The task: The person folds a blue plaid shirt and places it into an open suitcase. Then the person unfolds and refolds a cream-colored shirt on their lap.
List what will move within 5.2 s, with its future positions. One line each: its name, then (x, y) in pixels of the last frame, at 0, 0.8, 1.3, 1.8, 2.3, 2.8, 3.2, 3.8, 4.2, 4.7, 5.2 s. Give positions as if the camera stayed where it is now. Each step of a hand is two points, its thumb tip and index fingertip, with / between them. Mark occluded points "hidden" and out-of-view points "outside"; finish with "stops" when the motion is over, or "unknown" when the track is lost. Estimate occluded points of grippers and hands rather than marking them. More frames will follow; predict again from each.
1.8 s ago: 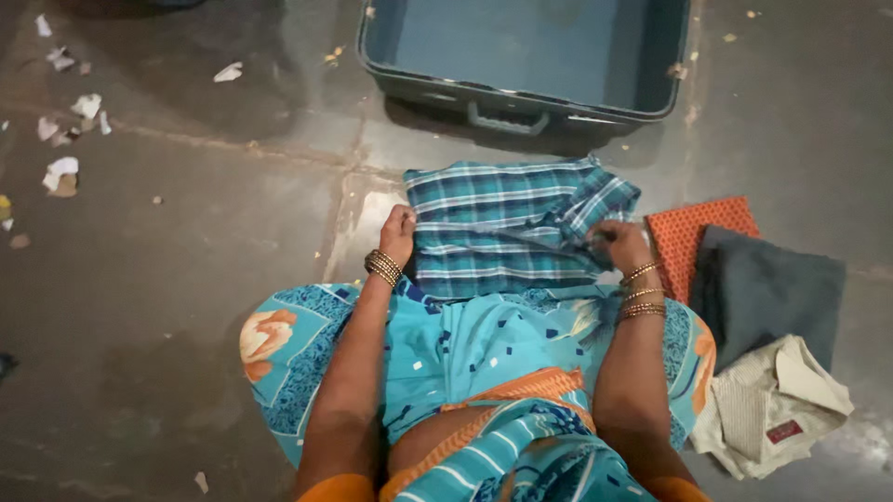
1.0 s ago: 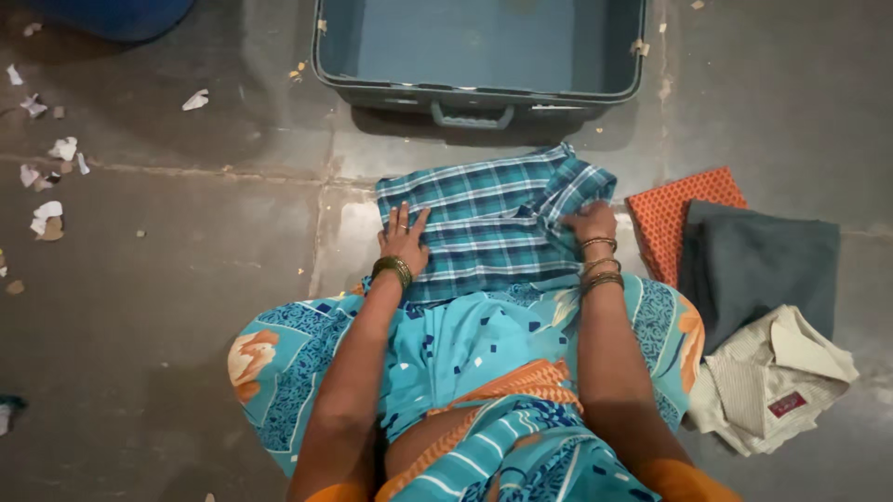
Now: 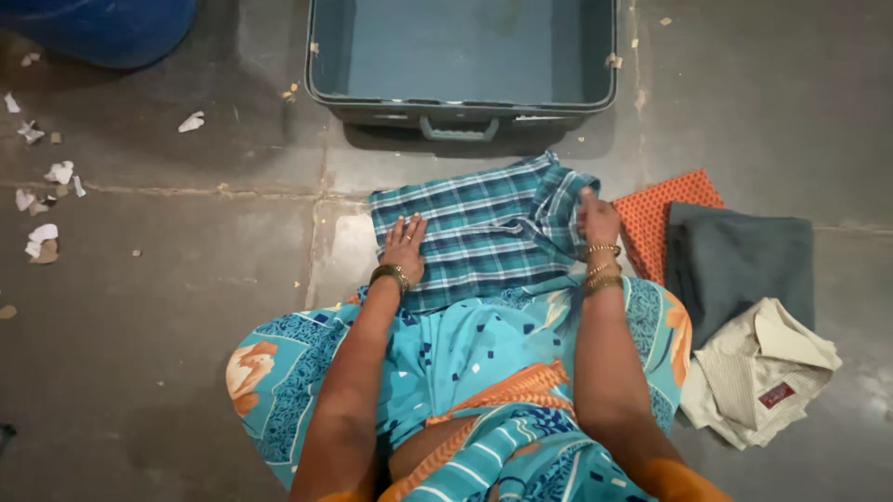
left hand: (420, 258)/(423, 218) (433, 247)/(430, 217) (438, 258)/(427, 219) (463, 280)/(467, 243) (460, 282)/(466, 241) (459, 284)/(465, 241) (458, 282)/(464, 239) (458, 281)/(463, 239) (455, 282)/(461, 238) (460, 271)/(452, 229) (452, 254)/(443, 219)
right hand: (585, 190)/(581, 211) (562, 206)/(570, 204) (557, 203)/(566, 199) (583, 211)/(589, 201) (585, 224)/(586, 212) (609, 218)/(605, 205) (600, 212)/(598, 231) (610, 212)/(611, 206) (616, 188)/(621, 190) (562, 199)/(574, 192) (562, 202)/(575, 196)

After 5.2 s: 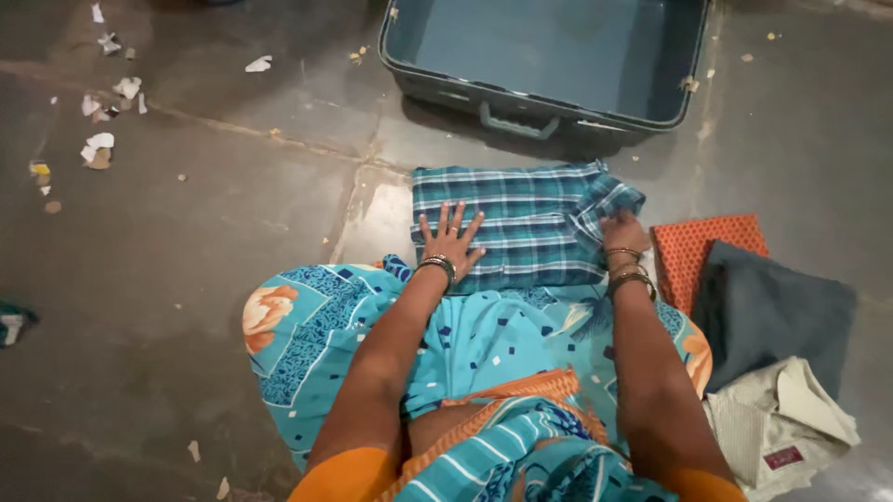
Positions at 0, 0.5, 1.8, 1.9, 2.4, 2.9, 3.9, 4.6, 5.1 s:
blue plaid shirt: (519, 227) (520, 232) (526, 210) (526, 212) (509, 215) (501, 214) (485, 223) (504, 211) (506, 210)
left hand: (484, 248)/(481, 212) (436, 215)/(404, 222) (462, 186)/(452, 178) (466, 181)/(459, 172) (436, 205)/(417, 204) (543, 243)/(519, 194) (545, 230)/(541, 228) (489, 182)/(503, 184) (503, 176)/(505, 165)
right hand: (601, 218)/(615, 215) (509, 206)/(517, 178) (575, 258)/(545, 278) (600, 256)/(567, 259) (604, 229)/(593, 227) (564, 230)/(585, 223) (579, 207)/(563, 204) (569, 236)/(566, 221) (572, 237)/(571, 215)

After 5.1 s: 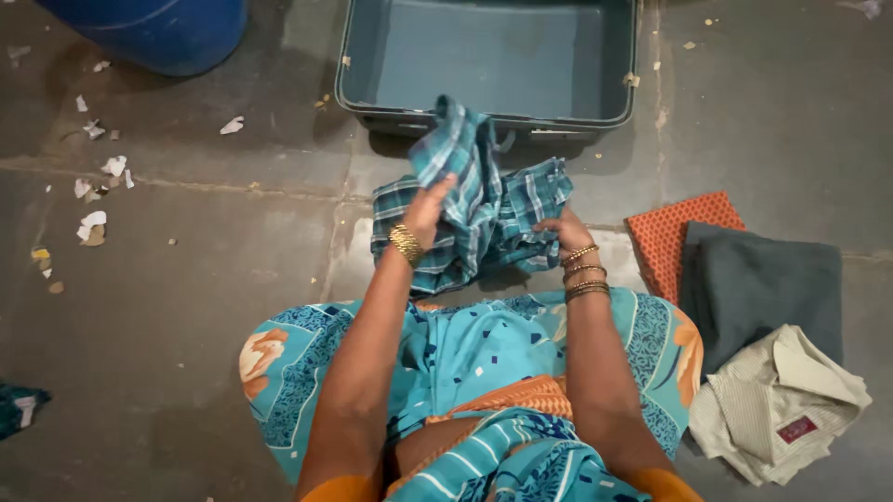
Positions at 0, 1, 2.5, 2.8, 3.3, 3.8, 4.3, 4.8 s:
blue plaid shirt: (466, 209) (478, 225) (455, 207) (456, 197) (452, 203) (444, 187) (410, 159) (446, 210)
left hand: (450, 176)/(456, 167) (504, 290)/(494, 238) (413, 205)/(411, 205) (478, 222)/(459, 167) (478, 265)/(466, 231) (420, 226)/(411, 204) (476, 236)/(472, 209) (405, 232)/(396, 212)
right hand: (538, 225)/(535, 204) (585, 198)/(579, 211) (490, 183)/(496, 176) (486, 171)/(470, 171) (471, 166)/(462, 167) (474, 172)/(452, 175) (390, 151)/(364, 168) (480, 209)/(470, 210)

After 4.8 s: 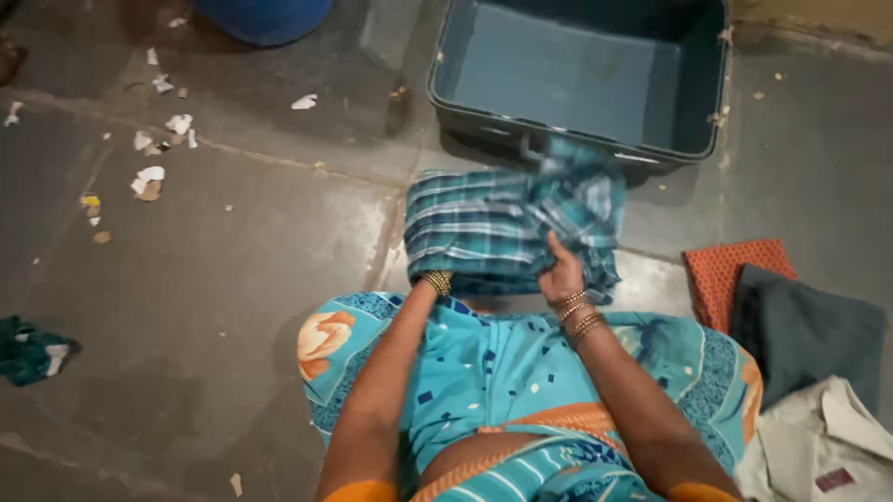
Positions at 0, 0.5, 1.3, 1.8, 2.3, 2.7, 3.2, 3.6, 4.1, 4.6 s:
blue plaid shirt: (511, 226) (502, 224) (496, 235) (497, 229) (495, 231) (492, 235) stops
left hand: (462, 241)/(454, 219) (456, 260)/(448, 249) (451, 265)/(449, 260) (452, 267)/(448, 268) (435, 259)/(428, 264) (493, 239)/(496, 225) (531, 248)/(527, 242) (530, 238)/(539, 241) (533, 223)/(532, 213) (522, 224)/(529, 201)
right hand: (551, 230)/(539, 230) (544, 253)/(546, 246) (554, 213)/(537, 190) (568, 250)/(555, 225) (556, 245)/(554, 225) (568, 230)/(559, 224) (564, 215)/(558, 208) (558, 244)/(561, 241) (560, 231)/(564, 232) (544, 257)/(539, 225)

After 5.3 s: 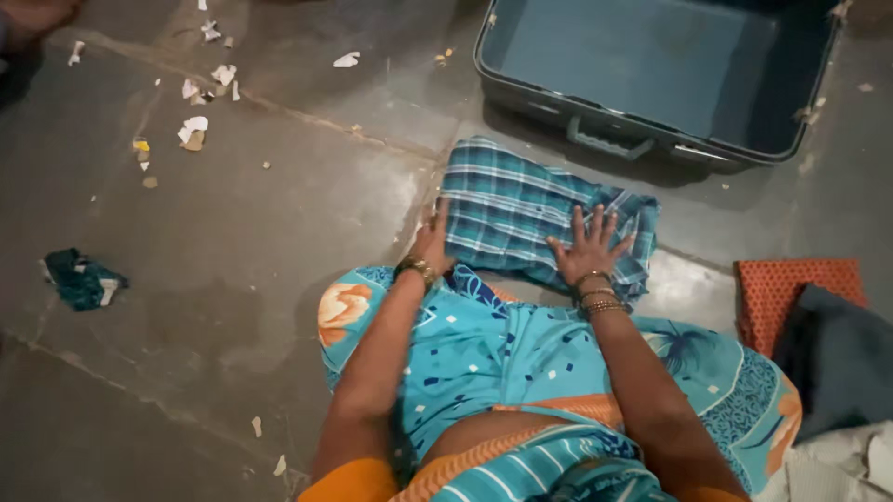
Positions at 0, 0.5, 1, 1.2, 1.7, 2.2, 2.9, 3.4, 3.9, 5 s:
blue plaid shirt: (541, 219) (539, 224) (535, 237) (535, 234) (532, 235) (537, 218) (486, 187) (479, 190) (528, 214) (504, 189)
left hand: (451, 257)/(443, 201) (456, 252)/(454, 212) (493, 217)/(485, 185) (491, 219)/(484, 186) (484, 234)/(466, 197) (482, 221)/(459, 193) (461, 187)/(492, 175) (455, 190)/(474, 185) (389, 199)/(380, 193) (450, 184)/(478, 179)
right hand: (550, 240)/(576, 207) (549, 232)/(577, 203) (520, 236)/(535, 206) (524, 234)/(541, 202) (600, 253)/(635, 263) (609, 229)/(616, 197) (499, 216)/(484, 141) (560, 194)/(493, 154) (621, 247)/(607, 246) (515, 154)/(501, 150)

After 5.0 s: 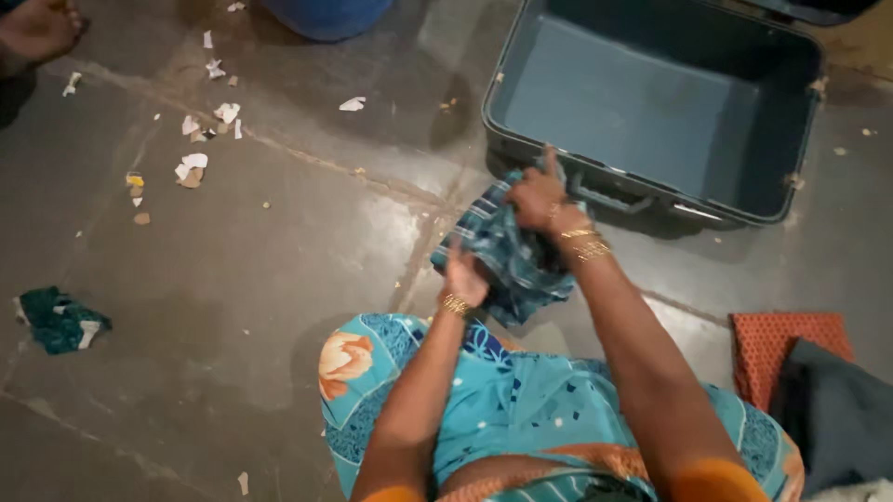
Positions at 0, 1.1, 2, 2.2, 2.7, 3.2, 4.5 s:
blue plaid shirt: (511, 244) (512, 246) (535, 274) (536, 275) (536, 275) (556, 289) (710, 129)
left hand: (457, 238)/(483, 231) (460, 247)/(452, 241) (497, 264)/(497, 266) (513, 270)/(472, 262) (487, 271)/(483, 259) (496, 285)/(506, 251) (515, 198)/(514, 181)
right hand: (523, 212)/(509, 207) (491, 234)/(501, 204) (502, 285)/(513, 249) (521, 285)/(532, 256) (620, 281)/(597, 270) (611, 326)/(628, 255) (755, 168)/(772, 136)

